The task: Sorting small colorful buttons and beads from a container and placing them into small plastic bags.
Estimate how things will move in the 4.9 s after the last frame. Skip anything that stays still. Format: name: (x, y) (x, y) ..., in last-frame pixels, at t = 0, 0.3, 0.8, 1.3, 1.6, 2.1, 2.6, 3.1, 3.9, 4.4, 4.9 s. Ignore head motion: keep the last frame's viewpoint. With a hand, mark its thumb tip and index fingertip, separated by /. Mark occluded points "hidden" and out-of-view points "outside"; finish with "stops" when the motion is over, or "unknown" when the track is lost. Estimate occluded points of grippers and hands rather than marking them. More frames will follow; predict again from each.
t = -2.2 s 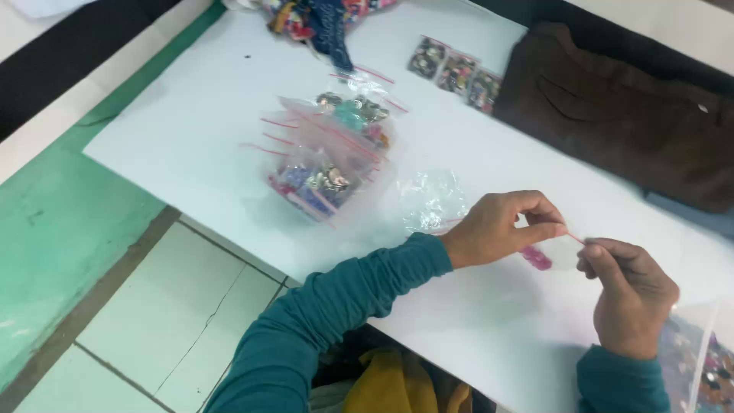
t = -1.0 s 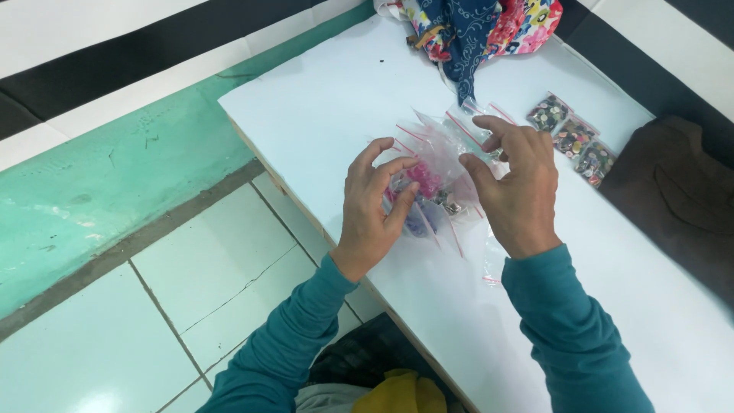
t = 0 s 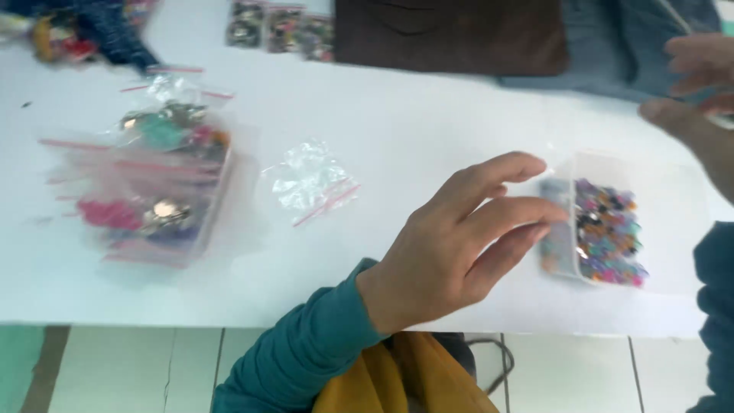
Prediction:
translucent purple button: hidden hidden hidden hidden hidden hidden hidden hidden (556, 181) (427, 181) hidden
left hand: (531, 229)/(554, 213) (586, 256)/(582, 230) (588, 225)/(578, 224) (575, 232)/(583, 199) (581, 235)/(597, 219) (581, 225)/(588, 228) (599, 210)/(595, 220) (598, 220)/(597, 229) (504, 160)/(499, 170) (405, 182)/(402, 181) (454, 168)/(452, 159)
right hand: (643, 104)/(672, 50) (639, 227)/(637, 176) (598, 249)/(593, 221) (604, 238)/(598, 213) (632, 237)/(618, 201) (609, 249)/(596, 226) (618, 227)/(607, 208) (614, 235)/(605, 224) (560, 185)/(560, 175) (435, 188)/(430, 174) (496, 179)/(497, 167)

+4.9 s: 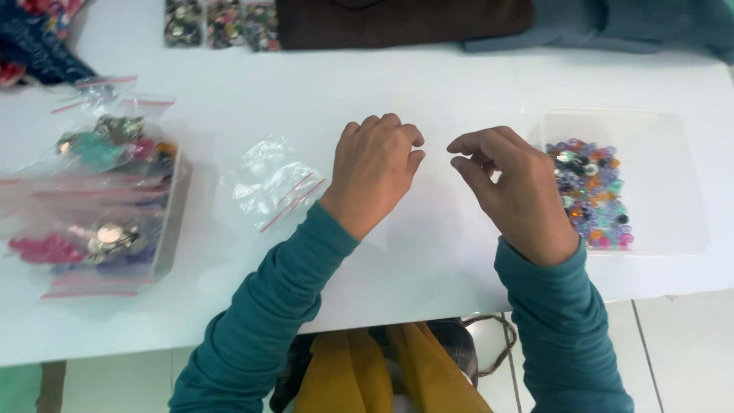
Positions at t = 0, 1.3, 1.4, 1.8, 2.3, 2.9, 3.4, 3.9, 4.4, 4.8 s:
translucent purple button: hidden hidden hidden (409, 173) (375, 201) (375, 197) stops
translucent purple button: hidden hidden hidden (459, 180) (398, 195) stops
translucent purple button: hidden hidden hidden hidden hidden hidden hidden hidden (413, 192) (374, 220)
translucent purple button: hidden hidden hidden hidden hidden hidden hidden hidden (488, 194) (403, 214)
left hand: (415, 153)/(414, 143) (601, 155)/(599, 154) (582, 128)/(576, 131) (408, 178)/(403, 168) (372, 205)/(370, 193) (442, 180)/(443, 168) (581, 203)/(577, 200) (586, 189)/(582, 191) (414, 196)/(421, 191) (375, 223)/(371, 210)
right hand: (458, 161)/(457, 148) (600, 181)/(602, 177) (609, 176)/(614, 165) (464, 187)/(460, 174) (404, 197)/(401, 190) (470, 192)/(466, 178) (594, 212)/(591, 202) (592, 207)/(596, 210) (488, 202)/(491, 186) (407, 219)/(404, 207)

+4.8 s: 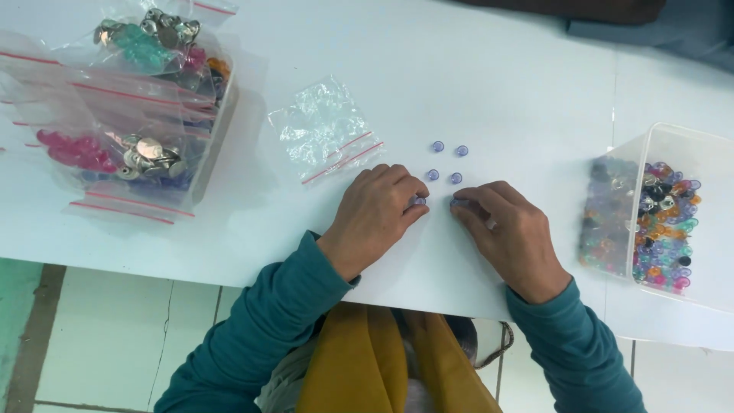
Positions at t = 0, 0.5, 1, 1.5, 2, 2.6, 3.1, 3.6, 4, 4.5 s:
translucent purple button: hidden hidden hidden hidden hidden (455, 224) (439, 222) stops
left hand: (423, 206)/(422, 190) (438, 202)/(435, 180) (645, 226)/(664, 232) (647, 242)/(640, 248) (688, 224)/(695, 230) (420, 229)/(419, 215) (425, 231)/(425, 209) (660, 253)/(659, 246) (646, 230)/(646, 235) (641, 228)/(640, 226)
right hand: (461, 210)/(460, 196) (475, 212)/(473, 196) (692, 242)/(690, 233) (663, 248)/(655, 235) (704, 239)/(696, 229) (465, 230)/(462, 220) (460, 225)/(455, 218) (696, 252)/(710, 239) (667, 243)/(667, 242) (649, 240)/(667, 251)

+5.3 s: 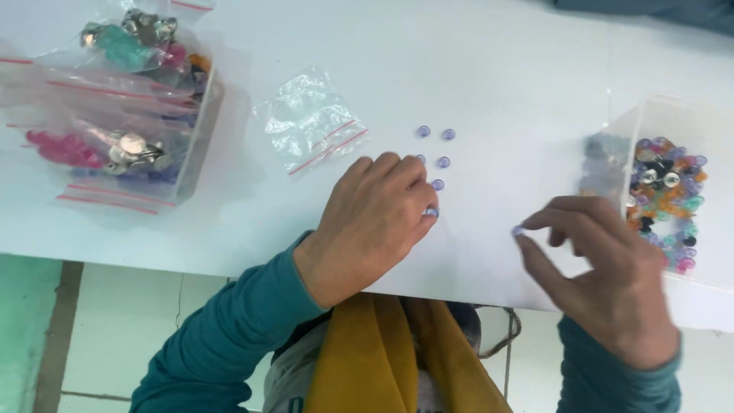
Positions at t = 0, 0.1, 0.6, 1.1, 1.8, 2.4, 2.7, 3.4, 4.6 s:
clear zip bag with red seal: (312, 123) (312, 123) (312, 123) (303, 123) (352, 114) (428, 123) (425, 127) (421, 129) (418, 127)
translucent purple button: (423, 131) (423, 131) (423, 131) (423, 131) (423, 131) (423, 131) (423, 131) (423, 131) (443, 119)
translucent purple button: (430, 212) (409, 220) (396, 227) stops
translucent purple button: (518, 231) (465, 230) (425, 224) (420, 221) stops
left hand: (432, 212)/(421, 208) (410, 222)/(402, 217) (393, 235)/(388, 218) (304, 183)/(293, 155) (338, 120)/(333, 115) (425, 116)/(408, 133) (444, 148)/(438, 83) (439, 146)/(441, 91) (434, 145)/(437, 86)
right hand: (520, 245)/(530, 223) (465, 240)/(471, 224) (431, 234)/(438, 218) (339, 161)/(328, 148) (371, 100)/(359, 89) (427, 139)/(441, 119) (432, 145)/(436, 143) (459, 122)/(455, 109) (452, 125)/(451, 107)

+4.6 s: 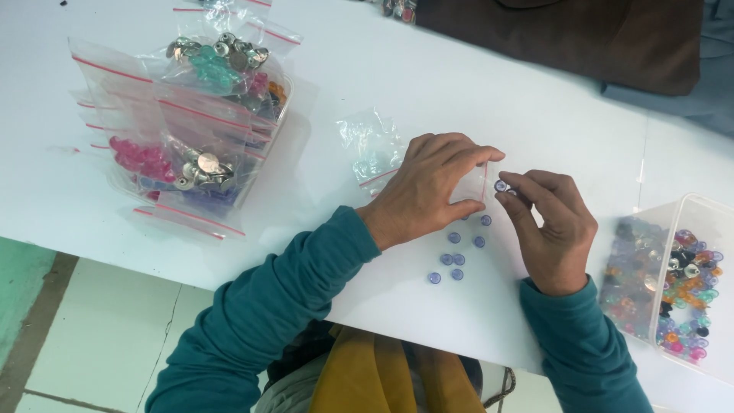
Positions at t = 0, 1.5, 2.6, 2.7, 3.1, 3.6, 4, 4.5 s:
translucent purple button: (453, 237) (453, 237) (453, 237) (453, 237) (451, 235) (510, 205) (483, 189) hidden
translucent purple button: (479, 242) (479, 242) (479, 242) (479, 242) (496, 228) (519, 208) (514, 203) hidden
left hand: (483, 205)/(499, 154) (487, 203)/(499, 150) (488, 211)/(500, 159) (486, 211)/(499, 160) (485, 206)/(500, 160) (487, 214)/(502, 162) (488, 221)/(506, 172) (487, 215)/(503, 165)
right hand: (505, 191)/(509, 175) (471, 219)/(469, 209) (511, 215)/(513, 195) (499, 239)/(492, 209) (458, 244)/(453, 229) (509, 215)/(510, 197) (506, 209)/(513, 188) (515, 206)/(523, 199)

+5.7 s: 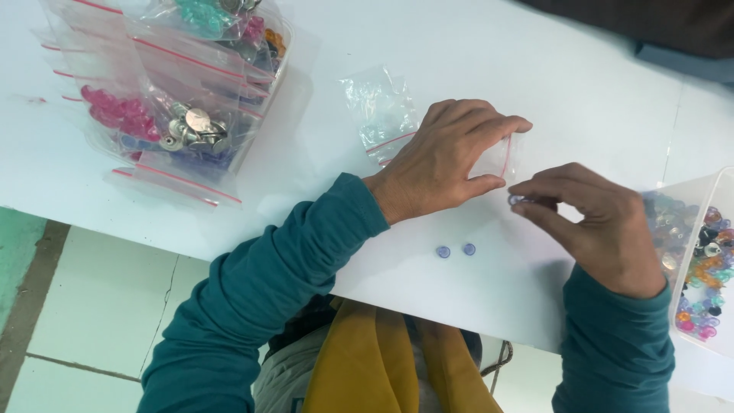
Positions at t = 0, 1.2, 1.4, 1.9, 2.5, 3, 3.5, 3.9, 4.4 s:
clear zip bag with red seal: (490, 157) (489, 148) (492, 146) (489, 155) (495, 173) (495, 175) (492, 162) (506, 159) (533, 149)
translucent purple button: (443, 251) (443, 251) (445, 250) (494, 229) (525, 183) (510, 179) hidden hidden hidden
translucent purple button: (469, 249) (469, 249) (456, 251) (502, 229) (538, 189) hidden hidden hidden hidden
left hand: (502, 185)/(524, 132) (502, 176)/(522, 119) (502, 174)/(524, 119) (504, 187)/(525, 129) (509, 203)/(536, 147) (509, 204)/(535, 151) (487, 148)/(536, 130) (501, 139)/(548, 103) (506, 173)/(508, 149)
right hand: (516, 211)/(515, 190) (489, 256)/(476, 218) (450, 267)/(437, 246) (495, 241)/(483, 219) (530, 197)/(535, 172) (536, 191)/(545, 170) (509, 186)/(519, 135) (483, 183)/(489, 169) (513, 158)/(516, 152)

